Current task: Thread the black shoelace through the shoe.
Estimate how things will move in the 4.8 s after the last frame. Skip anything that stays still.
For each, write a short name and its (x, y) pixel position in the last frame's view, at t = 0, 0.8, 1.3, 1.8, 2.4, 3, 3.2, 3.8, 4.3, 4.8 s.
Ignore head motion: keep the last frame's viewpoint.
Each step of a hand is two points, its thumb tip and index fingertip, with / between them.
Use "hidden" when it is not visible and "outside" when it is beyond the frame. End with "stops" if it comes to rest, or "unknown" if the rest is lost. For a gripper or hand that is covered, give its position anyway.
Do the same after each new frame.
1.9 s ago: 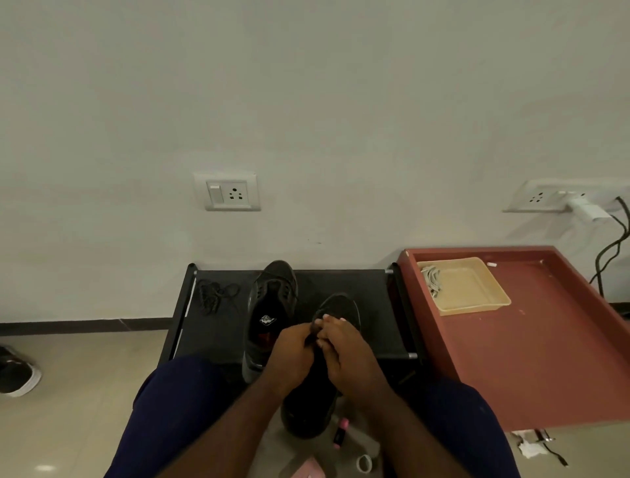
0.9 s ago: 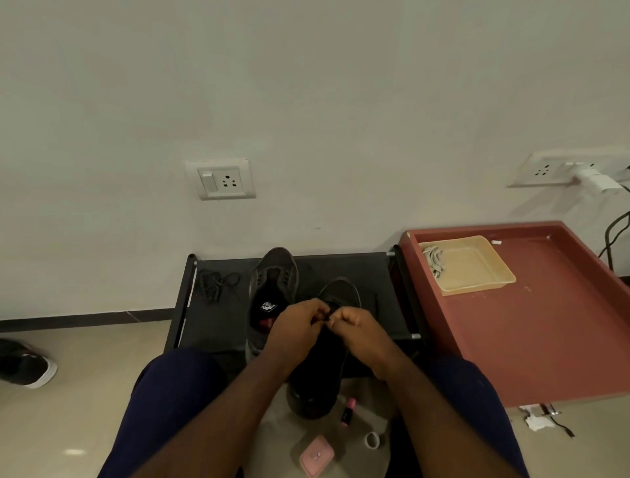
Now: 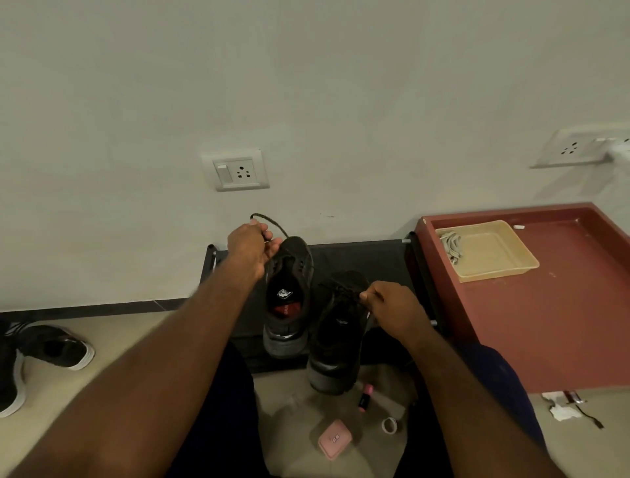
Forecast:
black sneaker: (339, 330) (345, 343) (348, 343) (346, 331) (346, 329) (349, 324) stops
black shoelace: (320, 276) (355, 282) (368, 290) (375, 278) (347, 297) (345, 293) (346, 294) (356, 284) (343, 272) (347, 280)
left hand: (254, 223)/(265, 227) (355, 289)/(351, 270) (369, 343)/(356, 312) (349, 299)/(338, 302) (343, 297)/(337, 304) (322, 288)/(319, 293) (320, 283)/(318, 287) (346, 287)/(339, 264) (336, 267)/(338, 262) (336, 295)/(336, 274)
right hand: (365, 292)/(373, 307) (373, 286)/(360, 277) (375, 255)/(371, 247) (399, 236)/(400, 227) (337, 324)/(353, 311) (354, 308)/(356, 313) (367, 305)/(374, 314) (379, 285)/(371, 281) (353, 276)/(346, 269) (351, 280)/(341, 282)

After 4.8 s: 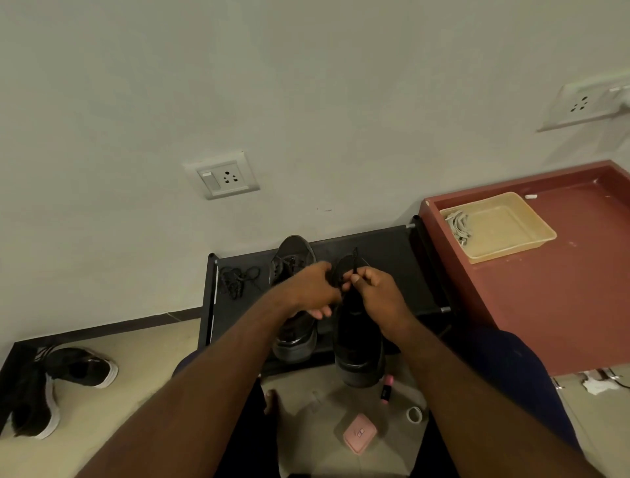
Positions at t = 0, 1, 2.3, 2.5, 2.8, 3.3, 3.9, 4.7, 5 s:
black shoelace: (349, 277) (357, 279) (354, 285) (354, 285) (351, 284) (354, 296) stops
left hand: (339, 294)/(337, 272) (341, 275)/(348, 282) (354, 291)/(360, 294) (352, 292)/(355, 293) (348, 291)/(352, 295) (352, 302)/(354, 300) (350, 297)/(348, 267) (345, 296)/(347, 297) (342, 288)/(343, 273)
right hand: (354, 277)/(343, 280) (367, 277)/(359, 279) (361, 281)/(351, 283) (362, 280)/(351, 281) (360, 280)/(349, 279) (357, 303)/(353, 304) (358, 304)/(360, 308) (355, 301)/(361, 305) (355, 300)/(359, 304)

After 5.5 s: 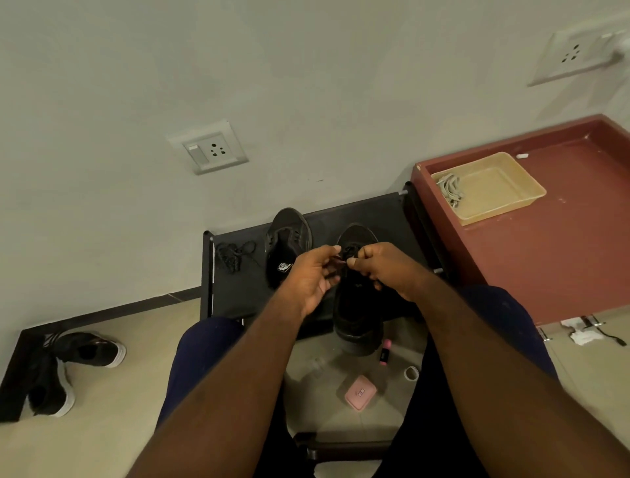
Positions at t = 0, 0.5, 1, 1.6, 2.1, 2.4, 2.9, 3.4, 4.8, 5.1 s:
black sneaker: (358, 291) (361, 293) (360, 292) (358, 276) (381, 246) stops
black sneaker: (288, 264) (288, 264) (288, 264) (288, 264) (288, 264) (288, 264) (283, 270) (282, 268) (285, 281) (285, 281)
black shoelace: (346, 257) (350, 269) (357, 261) (353, 253) (376, 227) stops
black shoelace: (233, 254) (233, 254) (233, 254) (233, 254) (233, 254) (233, 254) (233, 254) (232, 256) (258, 102) (246, 4)
left hand: (340, 252)/(341, 256) (306, 262)/(294, 260) (347, 276)/(331, 263) (344, 281)/(341, 286) (364, 274)/(352, 263) (325, 290)/(331, 292) (238, 297)/(243, 292) (252, 271)/(257, 266) (209, 114)/(223, 124) outside
right hand: (347, 262)/(358, 271) (374, 273)/(379, 278) (370, 262)/(374, 269) (360, 292)/(369, 283) (407, 254)/(404, 245) (371, 244)/(373, 228) (277, 313)/(281, 282) (287, 311)/(285, 293) (255, 40)/(243, 79) (318, 101)/(312, 137)

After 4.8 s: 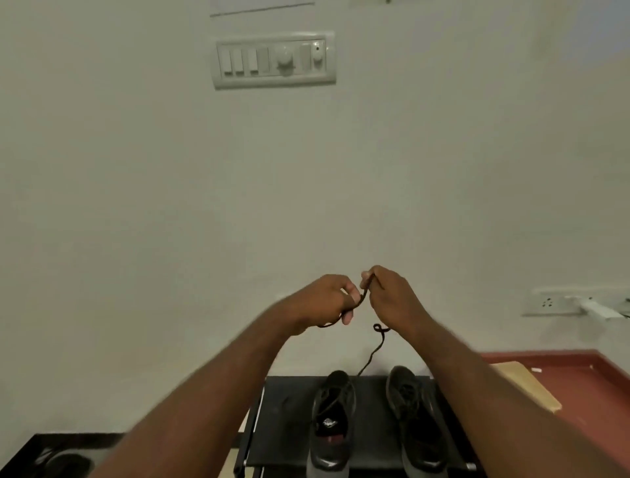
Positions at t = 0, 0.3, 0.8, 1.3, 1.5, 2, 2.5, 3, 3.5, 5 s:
black shoelace: (366, 299) (373, 267) (340, 327) (341, 340) (333, 357) (337, 368) (368, 380) (359, 354) (348, 361) (367, 424)
left hand: (351, 301)/(356, 306) (343, 228)/(351, 241) (338, 256)/(351, 264) (303, 248)/(317, 254) (345, 281)/(357, 292) (314, 281)/(324, 291) (371, 373)/(374, 380) (325, 334)/(336, 344) (312, 325)/(322, 329) (362, 400)/(361, 415)
right hand: (370, 276)/(360, 288) (389, 301)/(383, 318) (360, 349)/(360, 329) (390, 401)/(391, 419) (345, 397)/(352, 364) (389, 426)/(386, 449) (383, 370)/(380, 377) (392, 383)/(393, 397) (382, 423)/(391, 442) (373, 427)/(368, 438)

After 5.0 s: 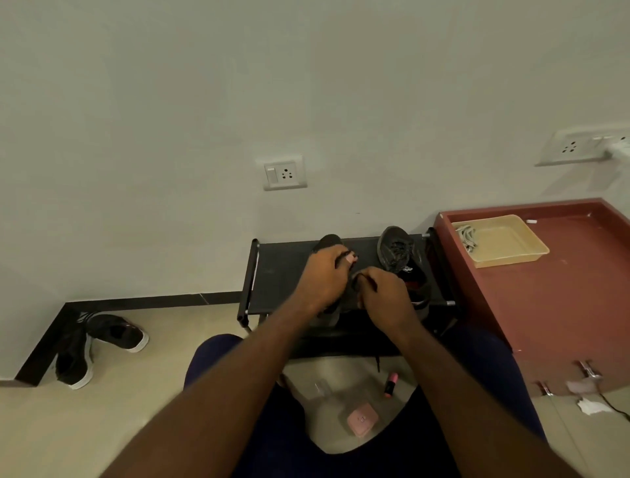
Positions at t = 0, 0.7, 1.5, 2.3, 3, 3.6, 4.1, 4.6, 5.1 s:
black sneaker: (323, 281) (323, 281) (323, 281) (323, 281) (327, 277) (328, 287) (321, 311) (320, 304) (321, 305)
black shoelace: (355, 276) (354, 277) (364, 286) (349, 278) (364, 276) (368, 275) (356, 281) (351, 274) (346, 271)
left hand: (350, 255)/(349, 268) (301, 215)/(307, 222) (357, 267)/(356, 286) (311, 222)/(316, 235) (336, 247)/(333, 252) (304, 288)/(311, 278) (302, 319)/(305, 298) (310, 306)/(312, 275) (324, 292)/(320, 271)
right hand: (361, 278)/(355, 287) (392, 311)/(390, 322) (366, 288)/(360, 292) (375, 306)/(378, 317) (379, 288)/(371, 275) (368, 288)/(363, 302) (351, 298)/(345, 300) (351, 283)/(351, 286) (334, 270)/(334, 272)

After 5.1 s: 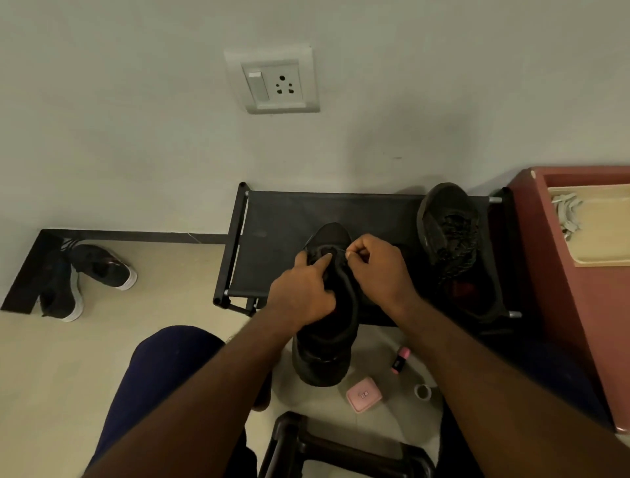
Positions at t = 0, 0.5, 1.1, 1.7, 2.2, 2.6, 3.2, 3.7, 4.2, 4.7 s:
black shoelace: (368, 258) (367, 279) (378, 313) (382, 314) stops
left hand: (332, 288)/(329, 250) (329, 267)/(328, 250) (329, 274)/(331, 255) (328, 277)/(332, 255) (334, 274)/(335, 251) (334, 279)/(331, 252) (333, 273)/(328, 251) (329, 271)/(329, 248) (328, 270)/(324, 250) (328, 276)/(333, 254)
right hand: (350, 253)/(349, 256) (350, 243)/(347, 243) (343, 247)/(340, 250) (346, 251)/(346, 255) (345, 249)/(341, 252) (345, 250)/(340, 254) (345, 249)/(341, 254) (346, 251)/(342, 255) (342, 248)/(340, 255) (339, 250)/(336, 253)

